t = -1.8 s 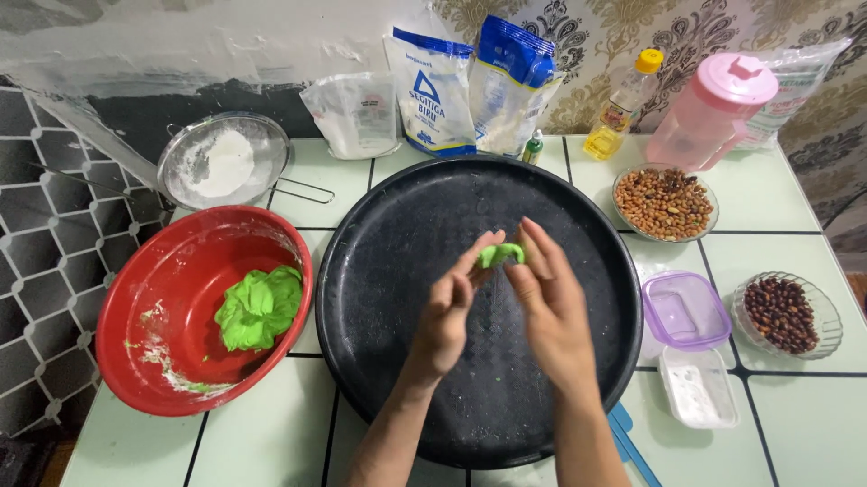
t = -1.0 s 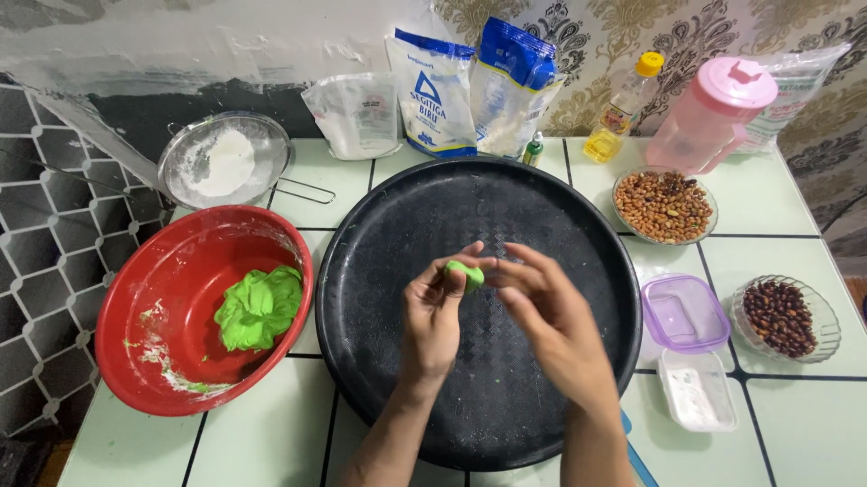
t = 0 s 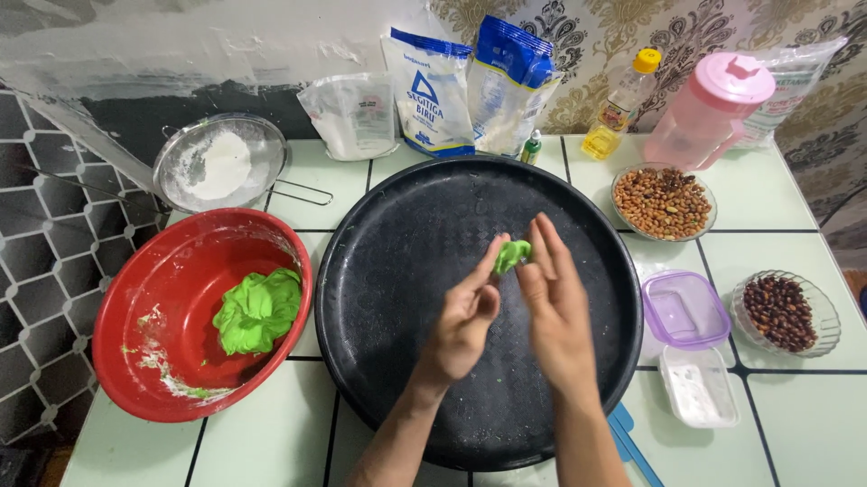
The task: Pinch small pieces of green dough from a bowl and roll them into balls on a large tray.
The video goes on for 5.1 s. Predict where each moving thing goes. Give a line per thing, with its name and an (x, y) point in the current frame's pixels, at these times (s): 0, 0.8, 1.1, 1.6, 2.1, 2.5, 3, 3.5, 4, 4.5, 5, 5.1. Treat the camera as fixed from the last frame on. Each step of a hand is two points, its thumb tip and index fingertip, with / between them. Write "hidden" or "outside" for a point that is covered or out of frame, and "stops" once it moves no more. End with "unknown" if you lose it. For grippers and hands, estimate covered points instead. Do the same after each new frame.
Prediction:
small green dough piece: (512, 254) (464, 272) (493, 281) (524, 283) (499, 303) (498, 293) (479, 251) (502, 281) (491, 302) (533, 298) (486, 267) (481, 263)
left hand: (478, 308)/(501, 240) (450, 265)/(479, 256) (459, 283)/(510, 269) (511, 347)/(527, 258) (509, 315)/(523, 279) (495, 295)/(509, 270) (467, 274)/(472, 234) (458, 301)/(507, 262) (484, 285)/(502, 277) (482, 278)/(475, 232) (479, 274)/(488, 247) (474, 270)/(484, 241)
right hand: (518, 270)/(537, 218) (543, 287)/(534, 254) (489, 298)/(508, 235) (522, 293)/(526, 240) (497, 304)/(513, 234) (494, 307)/(505, 243) (528, 356)/(531, 251) (495, 288)/(509, 225) (494, 304)/(513, 237) (590, 333)/(599, 239) (512, 285)/(521, 230) (493, 295)/(504, 235)

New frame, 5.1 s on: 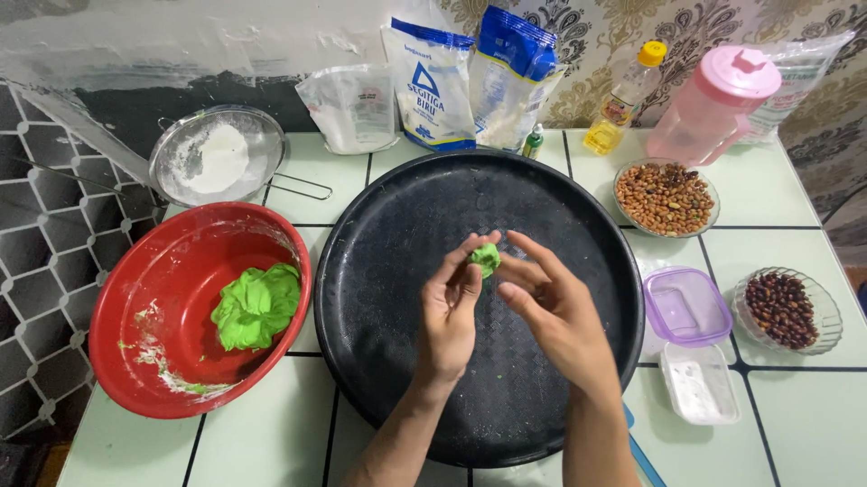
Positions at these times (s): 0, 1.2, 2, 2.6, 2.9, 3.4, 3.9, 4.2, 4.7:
small green dough piece: (485, 258) (466, 264) (497, 286) (475, 265) (477, 281) (516, 283) (507, 251) (500, 266) (474, 268)
left hand: (478, 266)/(488, 236) (467, 267)/(475, 244) (490, 288)/(501, 262) (501, 288)/(467, 231) (469, 275)/(486, 267) (464, 302)/(456, 223) (473, 269)/(500, 241) (500, 287)/(486, 233) (478, 282)/(469, 246)
right hand: (497, 291)/(508, 231) (534, 291)/(526, 253) (499, 299)/(516, 244) (608, 346)/(604, 237) (576, 294)/(550, 244) (509, 290)/(530, 240) (514, 280)/(544, 216) (579, 368)/(574, 250) (663, 336)/(612, 221)

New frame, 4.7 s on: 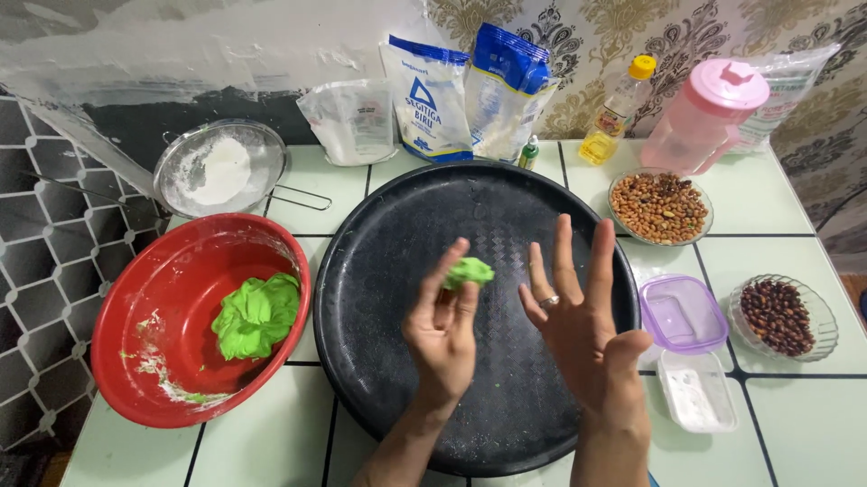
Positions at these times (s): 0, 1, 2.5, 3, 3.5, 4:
small green dough piece: (469, 273) (496, 271) (484, 301) (488, 309) hidden hidden
left hand: (473, 287)/(464, 252) (411, 293)/(469, 230) (516, 314)/(498, 298) (515, 329)/(503, 280) (447, 257)/(514, 255) (415, 260)/(488, 247)
right hand: (647, 335)/(600, 226) (507, 277)/(517, 234) (589, 302)/(584, 271) (629, 291)/(645, 312) (511, 322)/(504, 272) (471, 333)/(482, 280)

